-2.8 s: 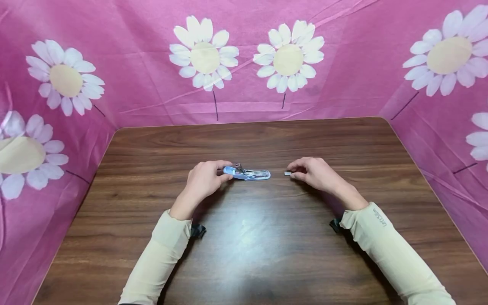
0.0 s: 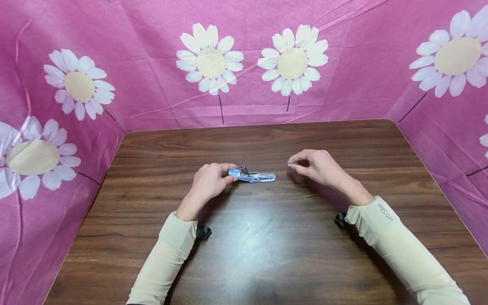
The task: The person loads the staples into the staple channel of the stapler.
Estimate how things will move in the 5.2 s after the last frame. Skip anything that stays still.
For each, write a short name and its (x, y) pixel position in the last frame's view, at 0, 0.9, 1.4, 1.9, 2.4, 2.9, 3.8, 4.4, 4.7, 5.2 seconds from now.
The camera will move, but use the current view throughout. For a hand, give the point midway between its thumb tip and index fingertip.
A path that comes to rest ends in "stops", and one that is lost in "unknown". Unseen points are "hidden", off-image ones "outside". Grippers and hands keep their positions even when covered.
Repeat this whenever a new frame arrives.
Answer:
short strip of silver staples: (291, 164) (289, 157) (284, 159) (280, 160) (274, 164) (272, 166) (271, 170) (269, 171) stops
right hand: (297, 164) (294, 159) (289, 160) (284, 161) (278, 165) (275, 167) (275, 172) stops

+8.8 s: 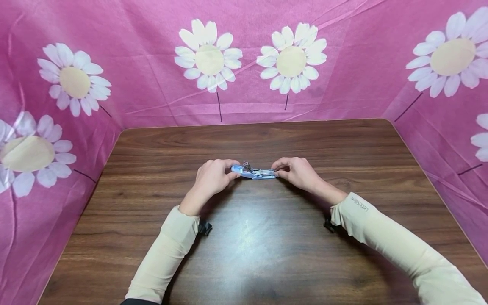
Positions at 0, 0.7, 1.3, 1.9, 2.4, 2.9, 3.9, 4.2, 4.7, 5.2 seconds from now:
small light blue stapler: (254, 173) (255, 172) (256, 173) (259, 171) (264, 171) stops
left hand: (245, 170) (245, 170) (247, 168) (255, 163) (267, 164) (268, 168) (269, 174) (267, 176) (271, 170) (268, 164)

